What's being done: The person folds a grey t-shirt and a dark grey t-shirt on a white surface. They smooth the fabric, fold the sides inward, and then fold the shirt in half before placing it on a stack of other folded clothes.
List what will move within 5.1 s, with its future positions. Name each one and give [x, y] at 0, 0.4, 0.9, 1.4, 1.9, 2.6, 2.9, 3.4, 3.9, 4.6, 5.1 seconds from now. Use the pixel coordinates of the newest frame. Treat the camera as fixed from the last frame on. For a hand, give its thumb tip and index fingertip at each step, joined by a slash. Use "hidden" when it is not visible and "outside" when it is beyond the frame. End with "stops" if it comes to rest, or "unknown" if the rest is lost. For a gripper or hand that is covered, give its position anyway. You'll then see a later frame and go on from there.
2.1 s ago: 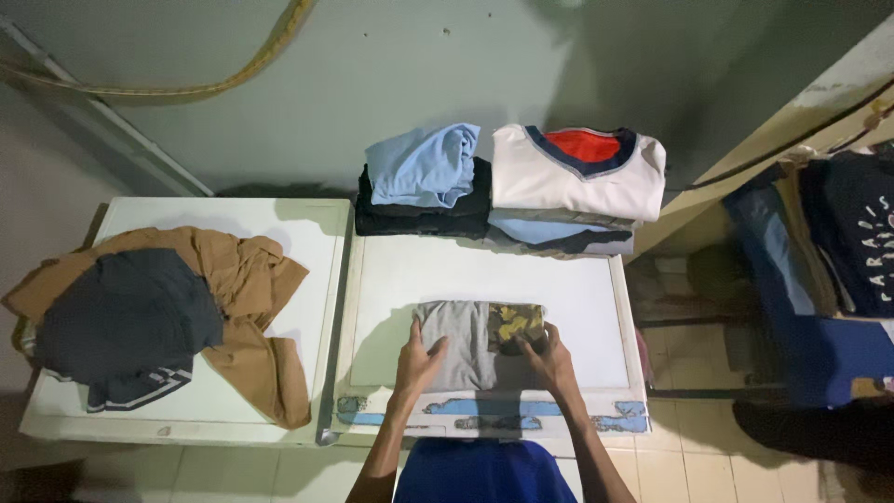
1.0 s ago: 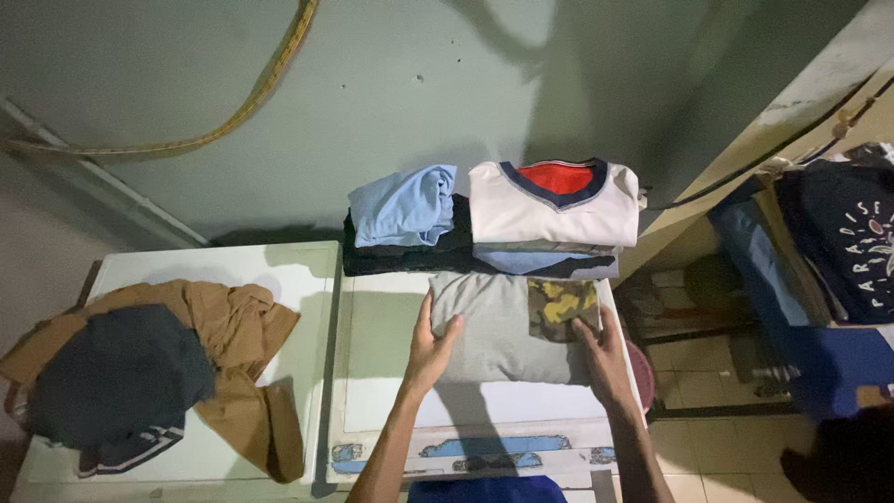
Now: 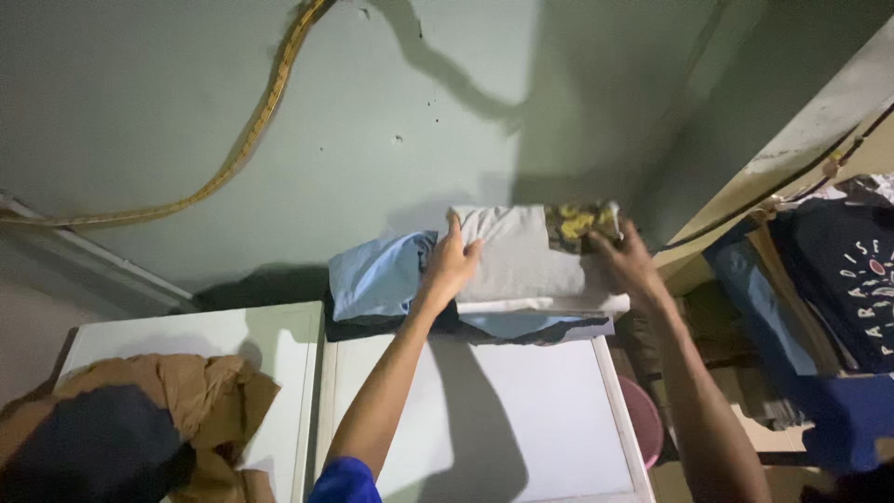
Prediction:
left hand: [478, 241]/[445, 209] [482, 255]/[440, 216] [524, 257]/[511, 222] [493, 258]/[463, 228] [485, 243]/[470, 235] [521, 245]/[519, 211] [534, 258]/[524, 223] [529, 258]/[518, 224] [503, 301]/[508, 291] [416, 450]/[420, 438] [347, 497]/[351, 483]
right hand: [597, 240]/[604, 224] [594, 254]/[625, 235] [567, 248]/[578, 218] [570, 249]/[580, 224] [571, 253]/[578, 228] [566, 249]/[577, 220] [569, 254]/[578, 223] [561, 252]/[574, 222] [581, 294]/[579, 278] [509, 411]/[503, 401] [434, 446]/[429, 436]

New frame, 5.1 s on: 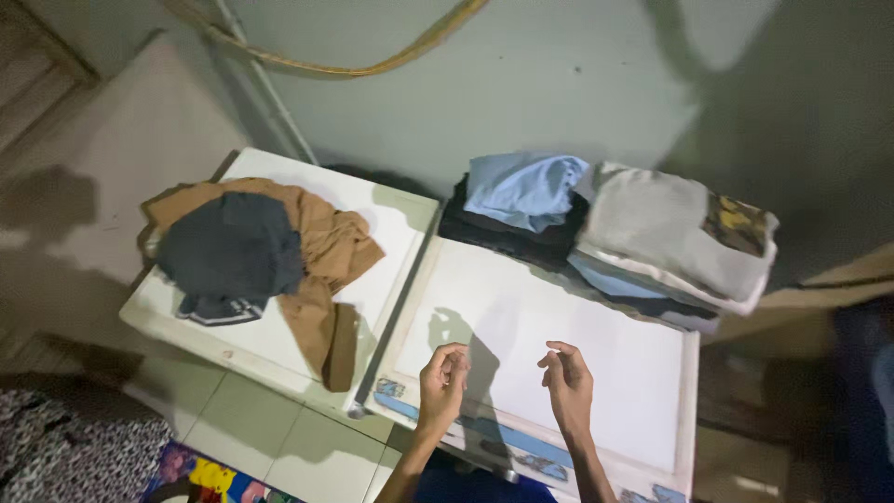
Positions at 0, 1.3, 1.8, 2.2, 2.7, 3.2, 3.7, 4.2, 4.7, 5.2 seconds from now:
dark grey t-shirt with striped trim: [229, 254] [273, 260] [282, 271] [284, 283] [339, 297] [412, 309] [489, 326] [515, 352] [540, 345] [542, 344]
left hand: [464, 359]/[468, 351] [223, 285]/[186, 263] [208, 280]/[203, 274] [224, 283]/[220, 277] [272, 300]/[272, 295] [364, 309]/[363, 304] [475, 362]/[470, 303] [500, 351]/[513, 328] [473, 319]/[463, 293] [510, 371]/[489, 308]
right hand: [550, 355]/[546, 347] [268, 270]/[271, 248] [275, 267]/[282, 250] [284, 267]/[287, 260] [320, 283]/[313, 276] [392, 309]/[403, 293] [510, 325]/[513, 318] [562, 368]/[569, 358] [598, 376]/[606, 361] [544, 394]/[569, 357]

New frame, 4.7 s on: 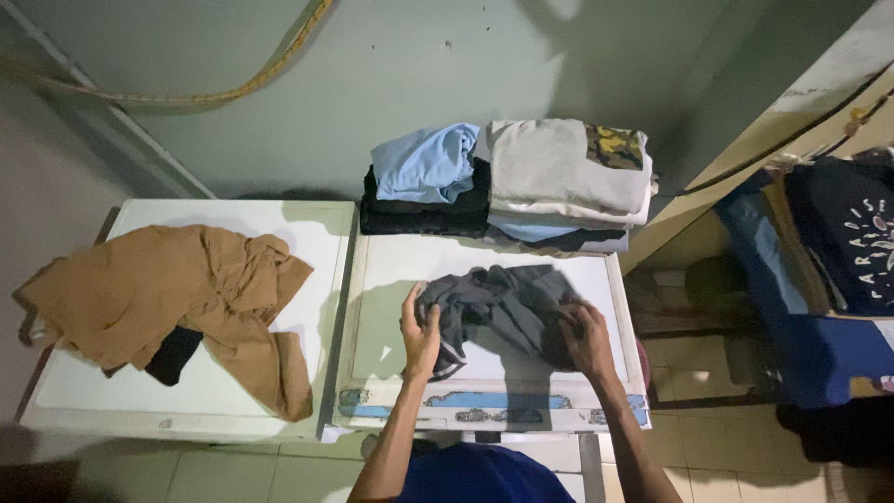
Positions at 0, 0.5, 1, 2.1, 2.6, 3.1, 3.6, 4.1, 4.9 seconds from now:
dark grey t-shirt with striped trim: [506, 313] [506, 310] [504, 305] [498, 317] [496, 316] [491, 317] [497, 317] [483, 314] [487, 313]
left hand: [437, 307]/[421, 285] [485, 344]/[450, 293] [455, 302]/[443, 298] [464, 331]/[463, 300] [453, 309]/[457, 311] [432, 315]/[421, 316] [447, 320]/[439, 306] [393, 296]/[393, 291] [448, 323]/[445, 319]
right hand: [563, 322]/[566, 307] [522, 355]/[533, 315] [565, 307]/[566, 305] [505, 356]/[500, 297] [504, 301]/[506, 297] [478, 281]/[475, 263] [527, 314]/[526, 310] [567, 296]/[562, 281] [544, 320]/[544, 318]

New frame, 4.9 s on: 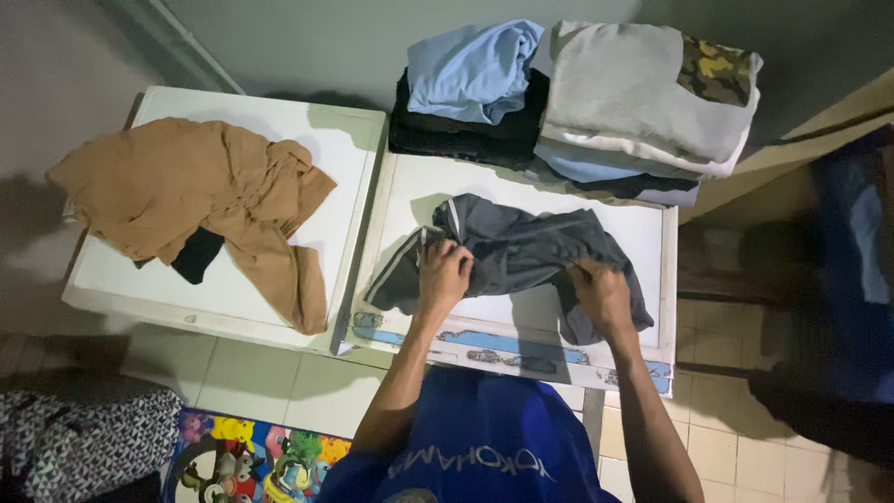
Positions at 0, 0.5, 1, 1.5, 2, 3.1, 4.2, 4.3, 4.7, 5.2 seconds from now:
dark grey t-shirt with striped trim: [514, 256] [513, 282] [512, 288] [514, 284] [516, 281] [528, 251] [510, 268] [513, 269] [514, 266] [513, 258]
left hand: [471, 261]/[468, 257] [476, 245]/[472, 229] [470, 256]/[464, 248] [458, 238]/[460, 223] [451, 224]/[450, 210] [497, 241]/[484, 213] [491, 283]/[477, 250] [492, 290]/[479, 249] [485, 290]/[471, 238] [470, 267]/[467, 232]
right hand: [574, 272]/[574, 269] [574, 260]/[571, 253] [567, 274]/[559, 254] [606, 282]/[604, 266] [622, 275]/[621, 270] [596, 256]/[615, 231] [583, 301]/[614, 284] [566, 307]/[608, 288] [564, 311]/[601, 270] [626, 328]/[624, 284]

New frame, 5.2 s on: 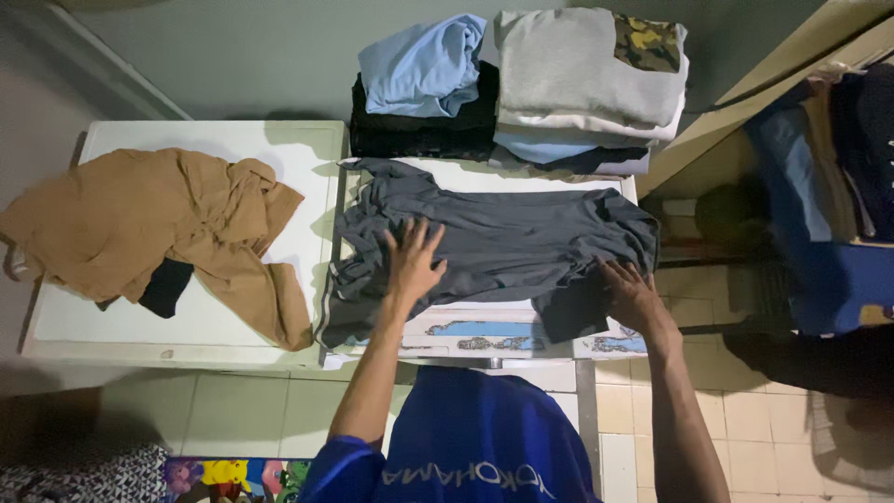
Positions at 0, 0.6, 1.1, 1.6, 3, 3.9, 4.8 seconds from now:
dark grey t-shirt with striped trim: [492, 249] [491, 246] [490, 254] [492, 252] [516, 253] [503, 254] [490, 252]
left hand: [451, 263]/[443, 229] [463, 289]/[464, 274] [466, 280]/[463, 273] [471, 309]/[462, 309] [473, 225]/[465, 180] [425, 206]/[427, 193] [390, 218]/[367, 194]
right hand: [609, 300]/[601, 258] [567, 300]/[566, 274] [602, 298]/[597, 287] [552, 316]/[547, 303] [603, 231]/[624, 193] [595, 229]/[613, 199] [413, 205]/[414, 173]

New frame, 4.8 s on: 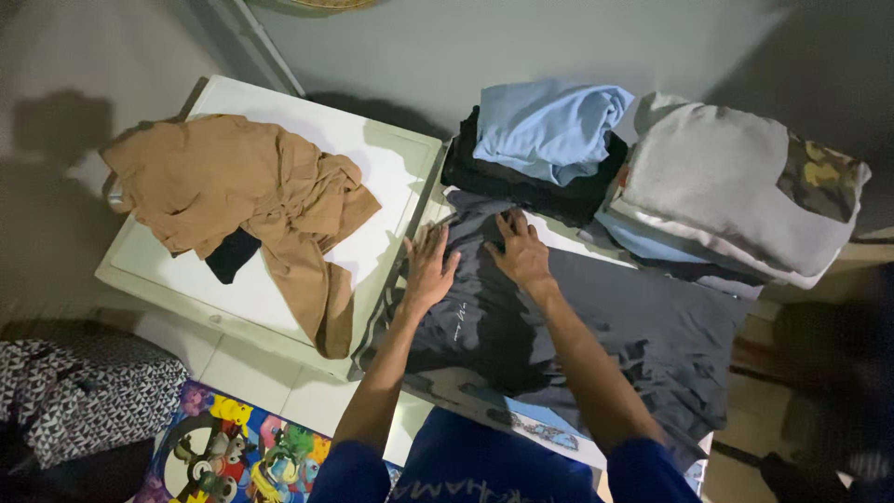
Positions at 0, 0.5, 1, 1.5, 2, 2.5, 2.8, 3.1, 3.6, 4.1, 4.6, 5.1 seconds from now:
dark grey t-shirt with striped trim: [552, 324] [556, 321] [555, 321] [555, 326] [558, 319] [555, 332] [558, 343] [559, 352] [554, 346] stops
left hand: [460, 254]/[444, 223] [464, 223]/[462, 197] [476, 201]/[470, 195] [467, 216]/[462, 193] [459, 205]/[454, 193] [434, 262]/[430, 249] [423, 290]/[419, 277] [426, 319]/[427, 293] [557, 313]/[559, 281] [515, 275]/[514, 249] [502, 269]/[506, 254] [526, 268]/[526, 261]
right hand: [487, 248]/[499, 216] [492, 230]/[505, 210] [484, 222]/[497, 202] [523, 213]/[527, 202] [521, 222]/[521, 218] [507, 283]/[506, 271] [496, 315]/[496, 301] [489, 348]/[489, 327] [603, 347]/[619, 329] [602, 354]/[628, 324] [616, 350]/[642, 322] [629, 298]/[623, 276]

